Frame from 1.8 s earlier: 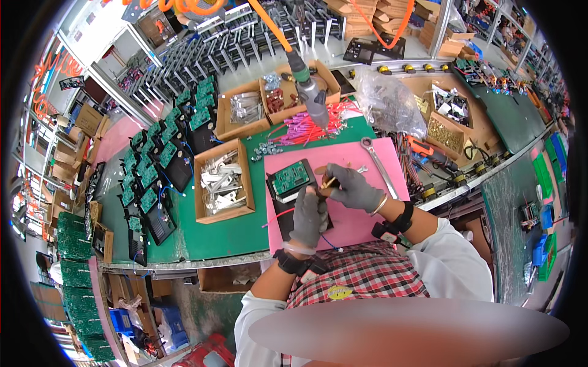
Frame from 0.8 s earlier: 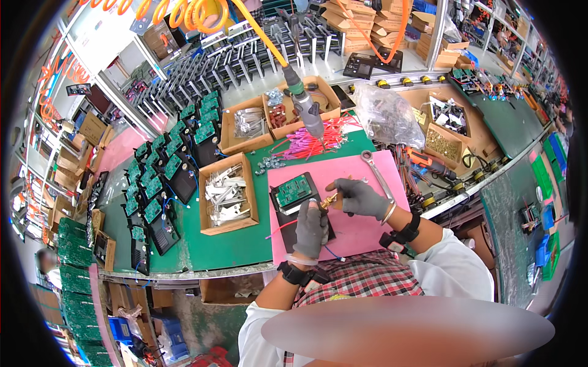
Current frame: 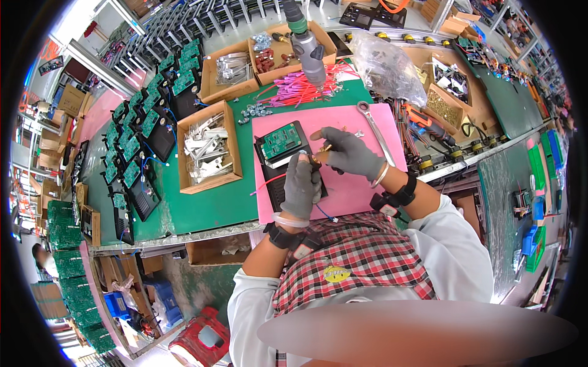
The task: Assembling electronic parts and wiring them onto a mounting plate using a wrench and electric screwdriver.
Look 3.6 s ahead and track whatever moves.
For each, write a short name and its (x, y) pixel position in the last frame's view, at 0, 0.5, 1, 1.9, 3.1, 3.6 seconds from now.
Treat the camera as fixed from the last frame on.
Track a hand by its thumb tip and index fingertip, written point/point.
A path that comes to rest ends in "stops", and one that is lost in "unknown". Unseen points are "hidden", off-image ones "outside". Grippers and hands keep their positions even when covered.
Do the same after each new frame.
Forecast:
brass terminal post with black knob: (318, 158) (319, 160) (319, 158) (317, 155) (301, 165) (302, 234)
left hand: (302, 153)/(314, 164) (306, 158)/(315, 163) (300, 159)/(310, 164) (301, 159)/(309, 159) (283, 163)/(303, 174) (290, 218)/(297, 237)
right hand: (319, 159)/(314, 140) (317, 160)/(311, 141) (321, 161)/(312, 144) (327, 153)/(317, 143) (326, 159)/(318, 140) (334, 173)/(324, 153)

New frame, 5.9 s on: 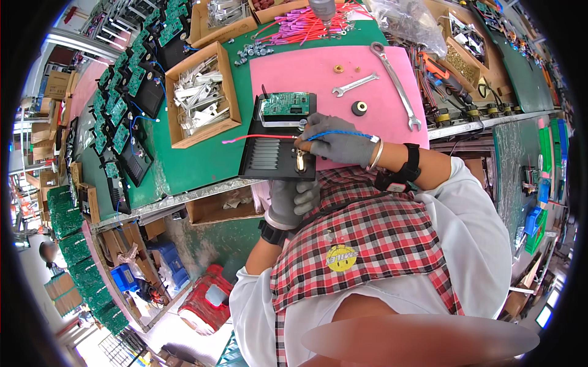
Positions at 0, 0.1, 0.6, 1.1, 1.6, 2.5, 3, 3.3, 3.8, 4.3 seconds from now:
black mounting plate with circuit board: (279, 138) (281, 137) (288, 122) (291, 115) (289, 110) (292, 113) (290, 114) (286, 115) (290, 113) (285, 116)
brass terminal post with black knob: (300, 163) (301, 163) (308, 157) (314, 144) hidden hidden hidden (314, 144) stops
black round bushing: (359, 108) (359, 108) (359, 108) (359, 107) hidden hidden (314, 148) stops
brass nut: (338, 69) (338, 69) (338, 69) (338, 69) (338, 69) (338, 69) (338, 69) (338, 69) (339, 67) (319, 115)
left hand: (281, 169)/(306, 172) (281, 174)/(310, 164) (301, 170)/(312, 153) (305, 153)/(317, 142) (301, 154)/(315, 148) (303, 154)/(318, 149) (304, 153)/(320, 151) (308, 151)/(324, 145) (308, 153)/(321, 144) (308, 153)/(320, 142)
right hand: (305, 150)/(298, 143) (304, 152)/(297, 144) (309, 149)/(311, 137) (361, 118)/(358, 110) (317, 148)/(306, 143) (316, 153)/(304, 148) (316, 149)/(303, 136) (324, 140)/(314, 137) (340, 74)/(334, 63) (329, 119)/(320, 113)

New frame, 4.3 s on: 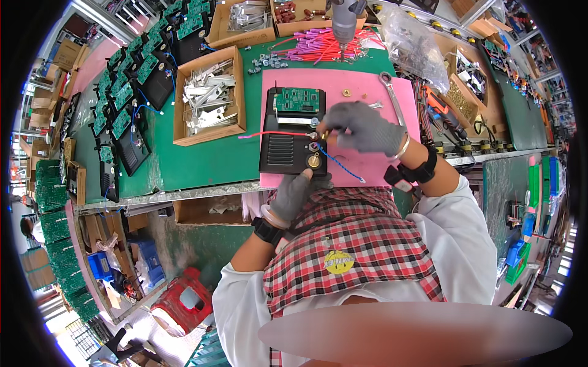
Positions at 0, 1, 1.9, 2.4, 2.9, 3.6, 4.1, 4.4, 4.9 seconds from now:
black mounting plate with circuit board: (293, 130) (291, 133) (294, 130) (290, 130) (294, 127) (301, 126) (299, 117) (302, 117) (304, 117)
brass terminal post with black knob: (313, 161) (325, 156) (330, 150) (318, 159) (316, 159) (310, 161) (321, 151) (325, 144) hidden
black round bushing: (313, 161) (313, 161) (313, 161) (313, 161) (313, 161) (313, 161) (321, 152) (326, 145) hidden
large ratchet wrench: (395, 102) (395, 102) (395, 102) (395, 102) (395, 102) (401, 92) (404, 102) (376, 132) (360, 138)
brass nut: (324, 135) (323, 154) (329, 150) (317, 157) (317, 156) (310, 160) (321, 150) (325, 143) (324, 144)
left hand: (308, 169)/(320, 160) (320, 165)/(328, 157) (324, 160)/(333, 150) (311, 169)/(323, 157) (311, 170)/(322, 162) (264, 165)/(276, 157) (293, 156)/(284, 141) (294, 142)/(295, 135) (275, 138)/(281, 130)
right hand: (333, 140)/(326, 133) (328, 153)/(328, 144) (338, 152)/(335, 142) (325, 165)/(321, 148) (320, 162)/(323, 150) (381, 102)/(390, 88) (406, 109)/(402, 101) (382, 132)/(374, 125) (348, 139)/(362, 138)

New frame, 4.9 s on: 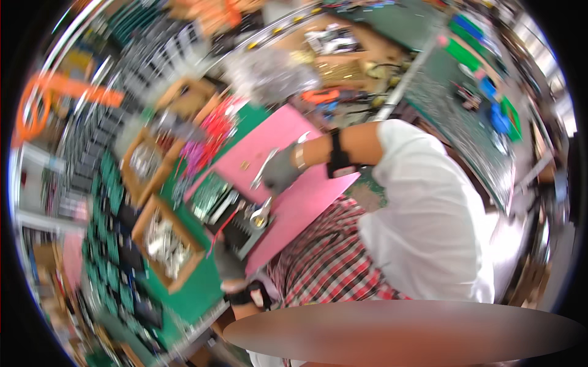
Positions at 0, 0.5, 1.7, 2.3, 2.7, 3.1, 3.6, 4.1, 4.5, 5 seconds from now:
black mounting plate with circuit board: (230, 213) (218, 216) (231, 219) (226, 221) stops
large ratchet wrench: (276, 195) (281, 212) (298, 206) (292, 176) stops
flat silver metal strip: hidden hidden hidden hidden hidden hidden hidden (159, 247) (185, 238) (251, 236)
left hand: (229, 240)/(228, 230) (223, 242)/(217, 238) (234, 237)/(239, 235) (229, 249)/(230, 253) (174, 268)/(172, 268) (166, 253)/(163, 249) (165, 260)/(162, 252) (163, 257)/(162, 257) (181, 254)/(187, 253) (241, 248)/(246, 247)
right hand: (274, 198)/(285, 186) (275, 211)/(284, 210) (305, 208)/(303, 194) (300, 169)/(297, 164) (275, 160)/(273, 156) (283, 159)/(283, 155) (286, 164)/(285, 161) (288, 167)/(286, 165) (287, 166)/(284, 164) (256, 159)/(251, 156)

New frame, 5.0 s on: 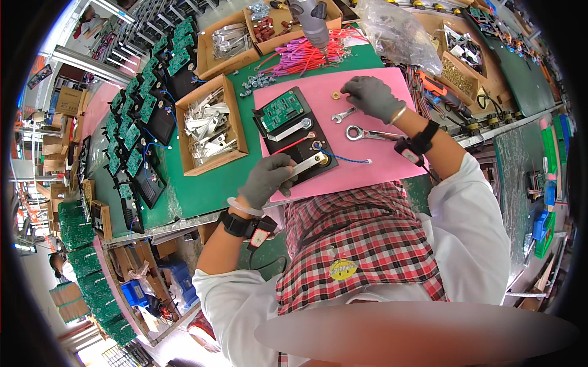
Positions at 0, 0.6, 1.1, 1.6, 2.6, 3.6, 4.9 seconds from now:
brass washer: (335, 95) (330, 101) (324, 157) (326, 158) (326, 158) (326, 158) hidden
right hand: (349, 98)/(345, 92) (335, 105)/(330, 100) (331, 153)/(321, 145) (341, 99)/(337, 95) (332, 166)/(328, 148) (342, 118)/(337, 108) (325, 161)/(324, 147)

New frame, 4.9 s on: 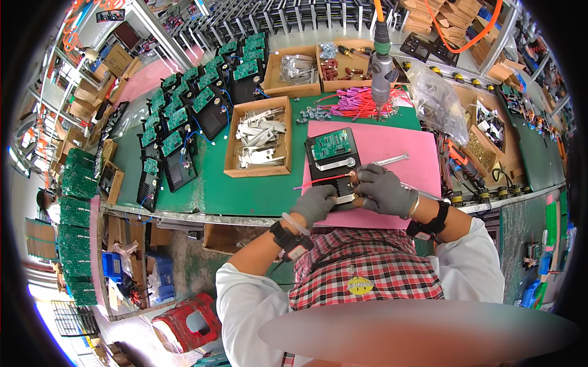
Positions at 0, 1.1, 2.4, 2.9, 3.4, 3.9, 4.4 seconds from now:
black mounting plate with circuit board: (334, 167) (334, 167) (339, 170) (339, 172) (338, 172) (335, 180) (331, 181)
large ratchet wrench: (421, 192) (421, 192) (396, 195) (392, 202) (392, 205) (418, 178) (405, 188)
flat silver metal strip: (344, 199) (344, 202) (341, 201) (343, 202) (345, 204) (333, 206) (327, 211)
left hand: (335, 198)/(334, 197) (335, 200)/(333, 201) (328, 201)/(325, 189) (334, 204)/(336, 193) (339, 201)/(336, 200) (327, 224)/(321, 201) (318, 223)/(314, 202)
right hand: (360, 200)/(361, 188) (358, 200)/(359, 192) (382, 201)/(383, 196) (381, 209)/(384, 209) (378, 212)/(382, 212) (397, 170)/(397, 169) (447, 146)/(445, 142)

